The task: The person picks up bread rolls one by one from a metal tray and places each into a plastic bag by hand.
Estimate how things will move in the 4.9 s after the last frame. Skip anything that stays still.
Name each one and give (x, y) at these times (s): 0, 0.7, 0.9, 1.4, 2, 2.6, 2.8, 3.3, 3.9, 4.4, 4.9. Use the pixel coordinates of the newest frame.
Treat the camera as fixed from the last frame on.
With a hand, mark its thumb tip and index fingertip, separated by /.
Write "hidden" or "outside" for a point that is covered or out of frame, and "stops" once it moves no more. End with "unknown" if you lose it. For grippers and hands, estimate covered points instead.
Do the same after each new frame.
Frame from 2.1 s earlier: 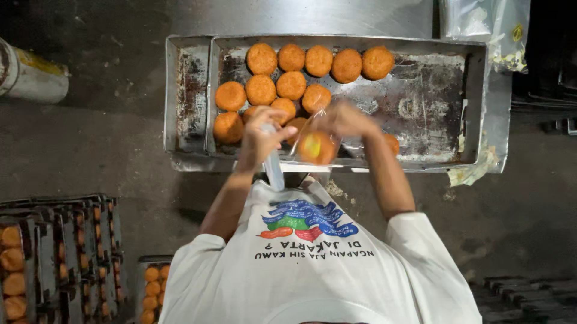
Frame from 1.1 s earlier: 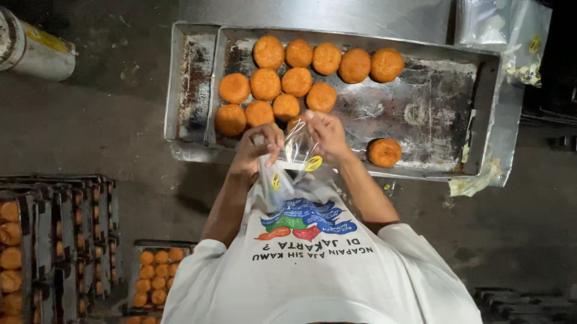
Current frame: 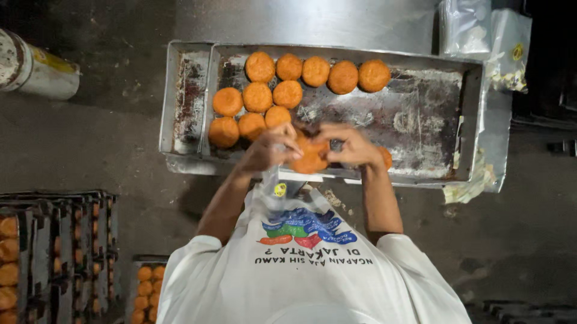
round orange bread roll: (335, 152) (335, 152) (335, 152) (336, 136) (337, 118) (313, 149) (307, 161) (296, 164) hidden hidden hidden
round orange bread roll: (288, 94) (288, 94) (288, 94) (288, 94) (288, 94) (288, 94) (288, 94) (288, 94) (288, 94) (288, 94) (304, 87)
bunch of clear plastic bags with yellow labels: (268, 180) (281, 182) (284, 179) (284, 183) (264, 183) (269, 176) (265, 181) (265, 176) (285, 160) (270, 179) (253, 176)
clear plastic bag with yellow label: hidden hidden hidden (315, 156) (295, 174) (288, 179) (286, 183) (292, 179) hidden hidden hidden
clear plastic bag with yellow label: hidden hidden hidden hidden hidden hidden hidden hidden hidden (302, 179) (280, 162)
left hand: (299, 158)/(299, 152) (268, 149)/(281, 142) (283, 142)/(286, 144) (288, 133)/(290, 142) (296, 167)/(300, 160) (299, 165)/(301, 156) (303, 172)/(308, 165) (301, 164)/(306, 159) (272, 123)/(283, 121) (292, 141)/(290, 152) (284, 137)/(282, 134)
right hand: (324, 154)/(318, 139) (346, 60)/(354, 54) (294, 155)/(300, 154) (322, 127)/(320, 141) (333, 131)/(350, 104) (325, 168)/(315, 138) (323, 170)/(307, 155) (311, 158)/(304, 150) (327, 109)/(328, 111) (300, 137)/(302, 149) (306, 91)/(321, 79)

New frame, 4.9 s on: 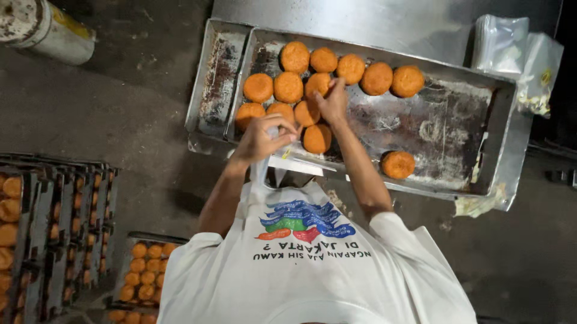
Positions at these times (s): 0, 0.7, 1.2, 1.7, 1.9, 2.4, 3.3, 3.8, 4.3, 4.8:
round orange bread roll: (318, 87) (311, 158) hidden hidden hidden hidden hidden hidden hidden hidden
round orange bread roll: (351, 68) (351, 68) (351, 68) (351, 68) (351, 68) (351, 68) (340, 90) (320, 148) (356, 76) hidden
bunch of clear plastic bags with yellow labels: (259, 171) (276, 175) (285, 158) (288, 150) (293, 151) (290, 167) (281, 131) (275, 169) (275, 144) (278, 141)
clear plastic bag with yellow label: (287, 160) (298, 180) hidden hidden hidden hidden hidden hidden hidden hidden
clear plastic bag with yellow label: hidden hidden hidden hidden hidden (307, 173) (296, 172) (289, 171) (358, 78) hidden
left hand: (295, 136)/(292, 133) (303, 161)/(306, 152) (281, 118)/(289, 95) (284, 110)/(289, 109) (298, 121)/(303, 121) (305, 129)/(306, 139) (298, 134)/(295, 128) (309, 149)/(309, 142) (288, 118)/(288, 108) (286, 121)/(282, 117)
right hand: (316, 90)/(333, 81) (320, 157)/(311, 135) (344, 105)/(340, 101) (299, 144)/(297, 146) (302, 145)/(312, 139) (320, 128)/(318, 148) (339, 92)/(355, 79) (327, 156)/(319, 140) (376, 62)/(369, 65) (316, 137)/(307, 142)

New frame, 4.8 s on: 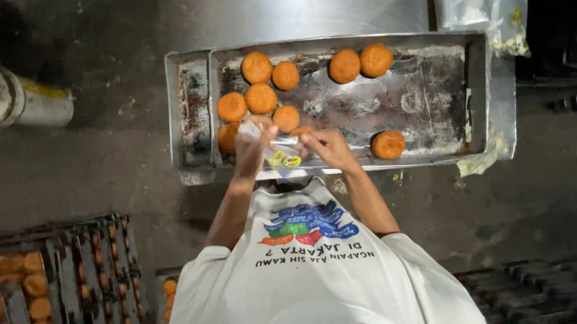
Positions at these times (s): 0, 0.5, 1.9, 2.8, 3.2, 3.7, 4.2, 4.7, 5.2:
round orange bread roll: (376, 59) (376, 59) (299, 158) hidden hidden hidden hidden hidden hidden
round orange bread roll: (389, 144) (389, 144) (389, 144) (389, 144) (373, 132) (354, 118) (312, 167) hidden hidden
bunch of clear plastic bags with yellow labels: (269, 151) (275, 164) (267, 149) (273, 169) (278, 155) (292, 156) (281, 175) (286, 158) (288, 164)
clear plastic bag with yellow label: (292, 155) (332, 157) (296, 181) hidden hidden hidden hidden hidden hidden
clear plastic bag with yellow label: hidden hidden hidden (288, 166) (330, 170) (309, 177) (306, 175) hidden hidden
left hand: (271, 130)/(266, 127) (290, 142)/(289, 149) (295, 161)/(296, 155) (274, 137)/(275, 140) (297, 154)/(291, 156) (307, 166)/(310, 162) (308, 155)/(308, 147) (274, 125)/(280, 120) (298, 130)/(297, 132)
right hand: (303, 138)/(298, 144) (339, 96)/(337, 104) (315, 161)/(305, 141) (294, 138)/(294, 145) (364, 132)/(375, 120) (344, 132)/(358, 105) (321, 167)/(306, 148) (340, 34)/(362, 12) (308, 132)/(307, 136)

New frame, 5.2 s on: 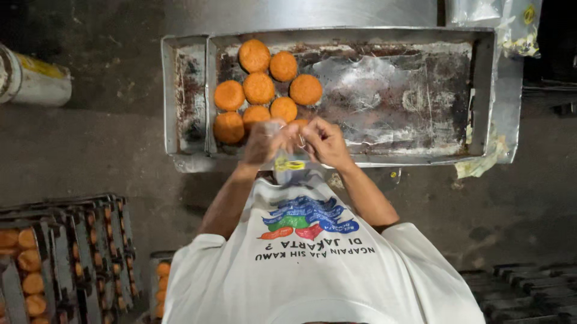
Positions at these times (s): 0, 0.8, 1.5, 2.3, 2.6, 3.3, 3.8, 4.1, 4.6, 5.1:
round orange bread roll: (306, 89) (282, 93) (286, 170) hidden hidden hidden hidden hidden hidden hidden
round orange bread roll: (259, 88) (259, 88) (259, 88) (259, 88) (259, 88) (288, 108) (302, 153) (289, 173) hidden hidden
bunch of clear plastic bags with yellow labels: (280, 164) (253, 164) (273, 160) (273, 162) (269, 168) (263, 162) (274, 171) (275, 158) (292, 154) (282, 170)
clear plastic bag with yellow label: (297, 160) (279, 167) (293, 174) hidden hidden hidden hidden hidden hidden hidden
clear plastic bag with yellow label: hidden hidden hidden (289, 161) (318, 136) (289, 169) (293, 175) (302, 177) hidden hidden
left hand: (293, 130)/(292, 132) (278, 148)/(278, 143) (300, 145)/(301, 138) (282, 120)/(283, 132) (272, 126)/(274, 134) (288, 149)/(288, 142) (305, 156)/(304, 148) (305, 144)/(305, 137) (293, 115)/(291, 113) (260, 119)/(268, 128)
right hand: (303, 132)/(302, 137) (304, 99)/(310, 71) (305, 165)/(296, 145) (300, 133)/(297, 129) (299, 98)/(301, 103) (315, 112)/(323, 76) (321, 155)/(303, 145) (308, 165)/(294, 159) (301, 135)/(310, 132) (312, 101)/(309, 116)

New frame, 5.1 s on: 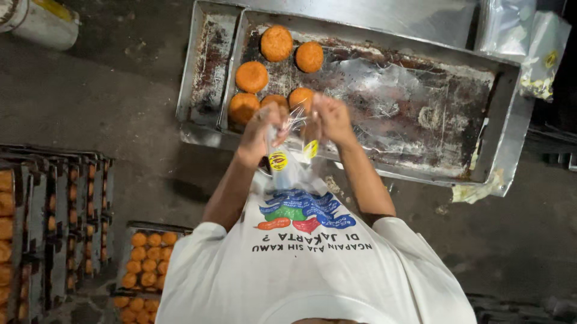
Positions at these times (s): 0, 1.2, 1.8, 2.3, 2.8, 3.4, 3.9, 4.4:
round orange bread roll: (302, 100) (303, 162) hidden hidden hidden hidden hidden hidden
round orange bread roll: (252, 76) (252, 76) (252, 76) (252, 76) (268, 64) (319, 129) (321, 132) (282, 168)
bunch of clear plastic bags with yellow labels: (279, 162) (270, 156) (280, 144) (268, 161) (263, 154) (265, 151) (276, 149) (276, 147)
clear plastic bag with yellow label: (304, 142) (296, 171) hidden hidden hidden hidden hidden hidden
clear plastic bag with yellow label: hidden hidden hidden (296, 142) (283, 146) (282, 158) (283, 166) (297, 162)
left hand: (265, 107)/(271, 118) (305, 142)/(307, 138) (281, 107)/(282, 108) (253, 115)/(265, 122) (273, 129)/(268, 125) (296, 132)/(295, 126) (297, 129)/(298, 126) (310, 129)/(312, 123)
right hand: (316, 99)/(310, 113) (305, 157)/(296, 145) (307, 99)/(310, 101) (298, 102)/(303, 121) (284, 75)/(297, 54) (323, 132)/(312, 113) (324, 133)/(319, 113) (314, 148)/(305, 140)

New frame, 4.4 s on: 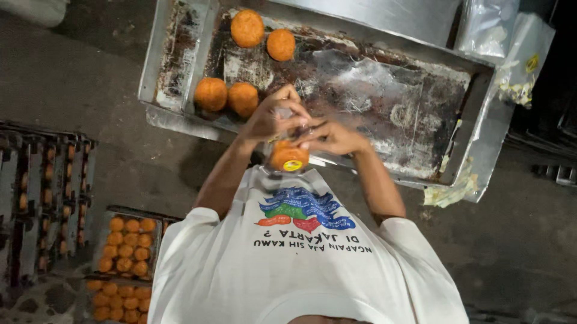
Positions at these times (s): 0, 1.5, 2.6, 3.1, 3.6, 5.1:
round orange bread roll: (210, 95) (285, 76) (274, 144) hidden hidden hidden
round orange bread roll: (247, 29) (247, 29) (247, 29) (247, 29) (247, 29) (271, 146)
bunch of clear plastic bags with yellow labels: (270, 144) (232, 155) (246, 144) (257, 139) (251, 156) (250, 147)
clear plastic bag with yellow label: hidden (251, 157) (271, 159) hidden hidden hidden
left hand: (304, 127)/(307, 121) (261, 131)/(262, 124) (275, 128)/(275, 123) (253, 98)/(262, 98) (265, 107)/(268, 121) (281, 127)/(282, 122)
right hand: (308, 147)/(299, 138) (293, 85)/(303, 61) (287, 147)/(278, 124) (328, 50)/(336, 52) (277, 110)/(277, 125) (286, 153)/(275, 139)

